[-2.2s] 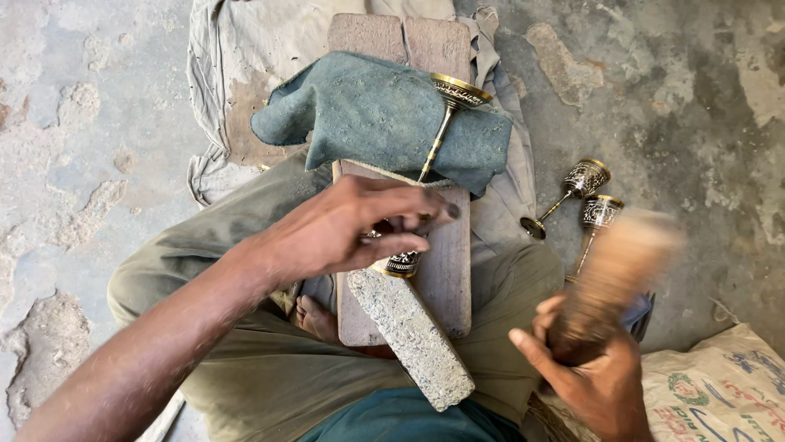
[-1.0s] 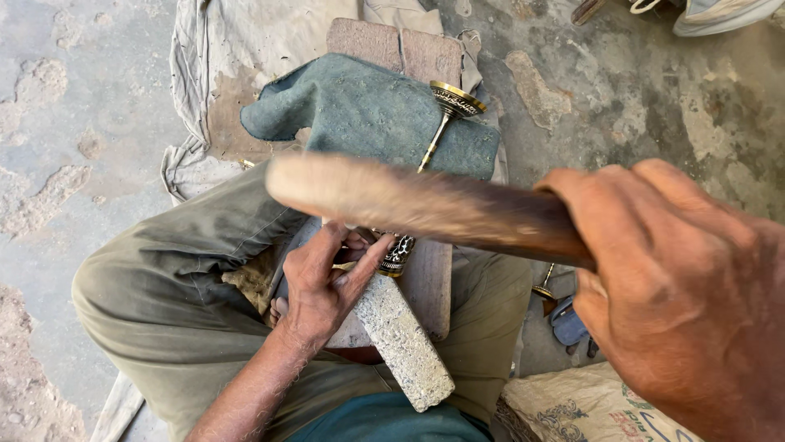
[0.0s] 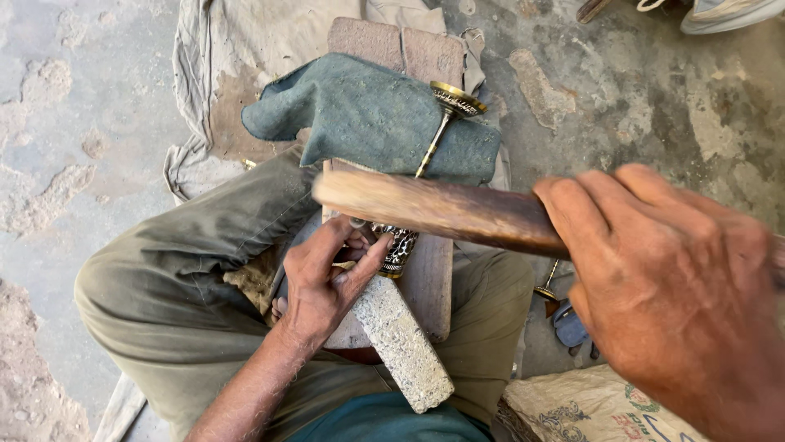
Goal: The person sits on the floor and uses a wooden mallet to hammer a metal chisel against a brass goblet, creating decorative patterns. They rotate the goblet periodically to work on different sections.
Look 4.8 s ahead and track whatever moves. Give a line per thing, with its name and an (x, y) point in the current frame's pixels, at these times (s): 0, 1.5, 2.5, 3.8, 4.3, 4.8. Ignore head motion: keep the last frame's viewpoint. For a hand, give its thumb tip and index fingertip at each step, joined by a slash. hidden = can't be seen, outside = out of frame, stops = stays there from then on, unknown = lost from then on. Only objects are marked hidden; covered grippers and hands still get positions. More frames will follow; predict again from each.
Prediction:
wooden mallet stick: (491, 217) (515, 176) (522, 227) (509, 223) (488, 173) (449, 142)
small metal chisel: (364, 230) (376, 219) (377, 226) (391, 225) (345, 217) (356, 210)
left hand: (385, 245)/(364, 219) (391, 245)/(375, 208) (395, 251)/(385, 219) (393, 247)/(389, 211) (375, 229)/(345, 218) (378, 234)/(355, 210)
right hand: (574, 251)/(561, 191) (588, 258)/(592, 195) (578, 265)/(575, 215) (582, 261)/(580, 217) (575, 203)/(556, 151) (563, 196)/(550, 144)

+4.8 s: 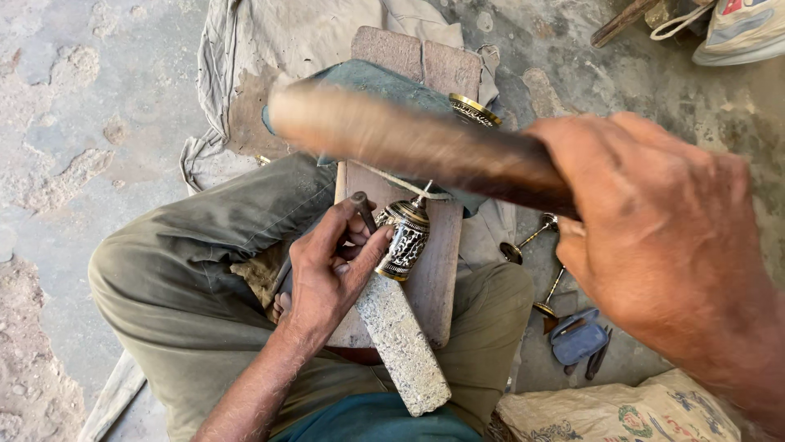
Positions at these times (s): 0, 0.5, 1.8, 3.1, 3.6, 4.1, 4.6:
wooden mallet stick: (466, 153) (484, 181) (507, 206) (407, 111) (490, 169) (528, 229) (544, 273)
small metal chisel: (367, 214) (372, 214) (381, 220) (356, 217) (370, 218) (385, 226) (454, 229)
left hand: (387, 239)/(365, 213) (386, 240)/(368, 204) (393, 245)/(379, 210) (383, 236)/(353, 234) (390, 241)/(362, 233) (396, 246)/(383, 229) (440, 245)/(467, 222)
right hand: (574, 214)/(566, 163) (581, 230)/(570, 175) (592, 243)/(583, 197) (530, 182)/(525, 119) (599, 225)/(594, 163) (580, 264)/(583, 210) (482, 311)/(498, 295)

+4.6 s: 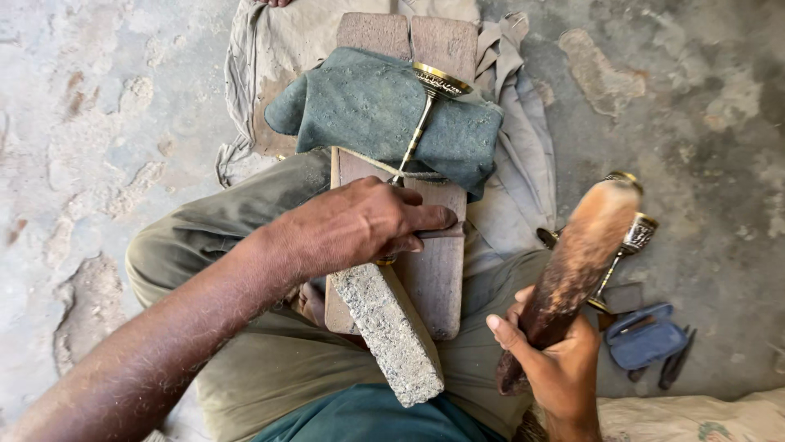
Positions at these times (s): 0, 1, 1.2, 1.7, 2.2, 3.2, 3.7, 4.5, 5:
wooden mallet stick: (570, 276) (547, 298) (605, 264) (584, 235) (505, 244) (511, 276) (619, 295) (474, 348) hidden
small metal chisel: (435, 230) (430, 228) (406, 224) (408, 228) (408, 231) (420, 248) (418, 232) (337, 231) (330, 239)
engraved brass goblet: (400, 174) (400, 174) (400, 174) (400, 174) (400, 174) (400, 174) (400, 174) (393, 196) (376, 189)
left hand: (419, 247)/(452, 222) (420, 257)/(433, 228) (404, 251)/(401, 223) (400, 252)/(411, 218) (402, 252)/(409, 223) (407, 267)/(427, 241) (410, 257)/(417, 230) (386, 260)/(340, 212) (362, 241)/(369, 226)
right hand: (496, 321)/(515, 303) (489, 323)/(503, 312) (527, 319)/(561, 293) (528, 291)/(546, 268) (523, 288)/(532, 252) (508, 319)/(525, 290) (519, 311)/(547, 300) (454, 350)/(463, 315) (388, 366)/(391, 302)

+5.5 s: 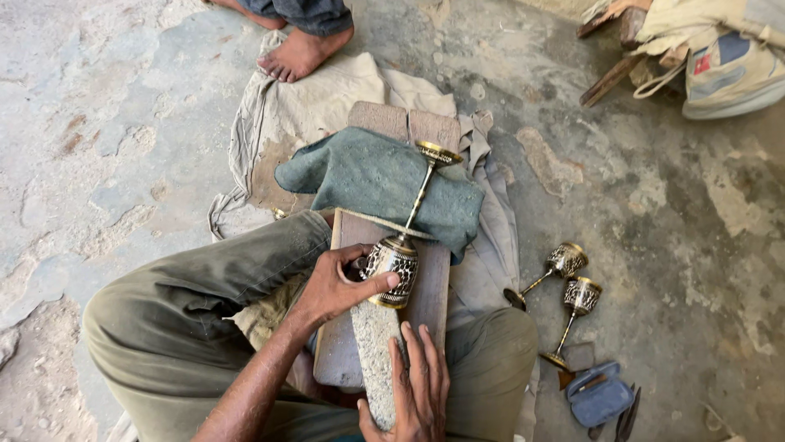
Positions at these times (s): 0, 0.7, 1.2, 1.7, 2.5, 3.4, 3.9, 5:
wooden mallet stick: hidden (431, 417) (485, 368) (636, 347) (494, 247) (599, 214) (583, 257) (508, 285)
small metal chisel: (356, 264) (255, 229) (400, 241) (399, 248) (387, 257) (386, 260) (391, 265) (398, 267)
left hand: (392, 282)/(381, 258) (268, 251)/(272, 234) (404, 273)/(397, 257) (400, 280)/(398, 250) (387, 287)/(383, 259) (386, 291)/(386, 261) (398, 290)/(383, 270) (399, 290)/(401, 257)
right hand: (365, 404)/(396, 339) (447, 330)/(449, 307) (486, 369)/(504, 341) (528, 381)/(561, 339) (570, 281)/(550, 233) (567, 302)/(581, 265) (581, 328)/(587, 290) (578, 334)/(570, 285)

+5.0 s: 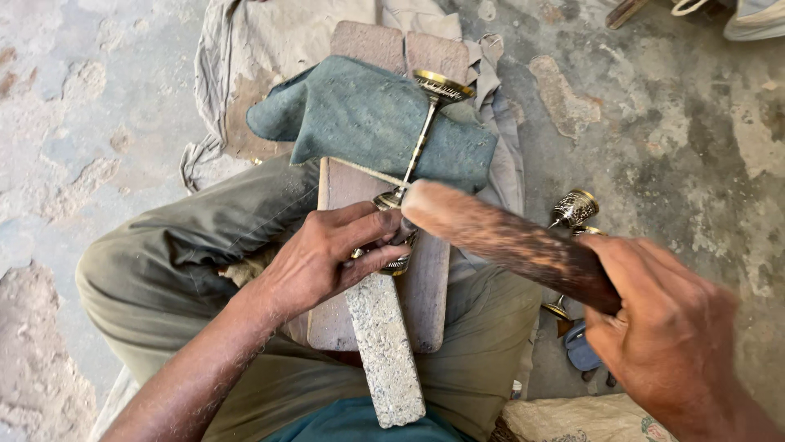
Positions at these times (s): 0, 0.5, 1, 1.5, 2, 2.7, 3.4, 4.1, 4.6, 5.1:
wooden mallet stick: (521, 246) (584, 218) (531, 253) (663, 187) (619, 145) (572, 229) (516, 259) (524, 260) (502, 238) (405, 165)
small metal chisel: (400, 231) (405, 230) (402, 231) (375, 215) (382, 221) (405, 219) (413, 232) (421, 239) (349, 232) (335, 227)
engraved brass goblet: (405, 183) (405, 183) (405, 183) (405, 183) (405, 183) (405, 183) (405, 183) (405, 183) (405, 183) (389, 204)
left hand: (402, 257)/(403, 218) (402, 263)/(410, 218) (401, 265)/(411, 223) (392, 247)/(369, 229) (391, 250)/(372, 231) (406, 247)/(396, 220) (410, 253)/(417, 222) (414, 257)/(418, 231) (381, 248)/(371, 233) (340, 242)/(343, 219)
right hand: (597, 298)/(594, 246) (586, 291)/(601, 234) (596, 293)/(609, 246) (610, 276)/(625, 243) (580, 262)/(588, 190) (570, 299)/(603, 258) (562, 306)/(591, 278) (542, 309)/(569, 284) (526, 295)/(552, 272) (371, 245)/(406, 207)

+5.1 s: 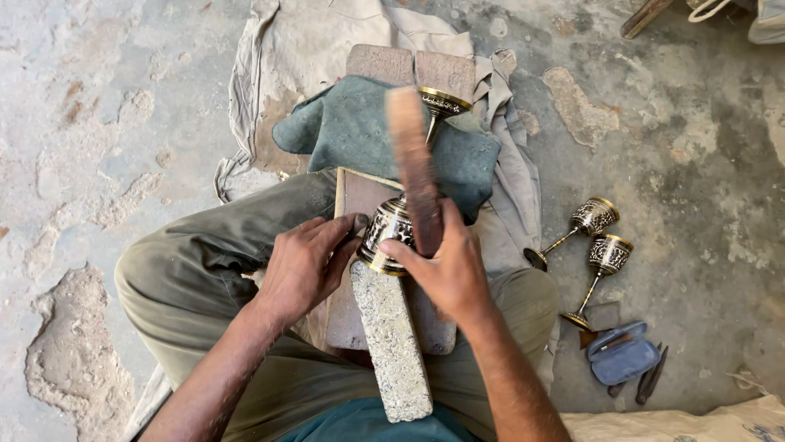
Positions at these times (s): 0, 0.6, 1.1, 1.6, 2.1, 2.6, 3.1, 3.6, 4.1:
wooden mallet stick: (416, 172) (566, 283) (560, 357) (600, 403) (585, 362) (567, 371) (609, 398) (609, 382) (630, 382)
small metal chisel: (351, 231) (420, 238) (454, 261) (457, 277) (456, 265) (448, 270) (452, 269) (449, 264) (445, 260)
engraved brass goblet: (400, 206) (402, 170) stops
left hand: (356, 246)/(358, 223) (414, 258)/(444, 228) (427, 253)/(476, 257) (443, 246)/(474, 267) (435, 266)/(484, 258) (430, 258)/(477, 266) (432, 256)/(472, 263) (426, 257)/(467, 256) (417, 269)/(463, 253)
right hand: (385, 248)/(417, 211) (503, 339)/(537, 296) (497, 368)/(517, 362) (496, 361)/(504, 364) (498, 384)/(526, 368) (497, 374)/(515, 380) (514, 377)/(532, 375) (514, 373)/(531, 373) (528, 368)/(548, 366)

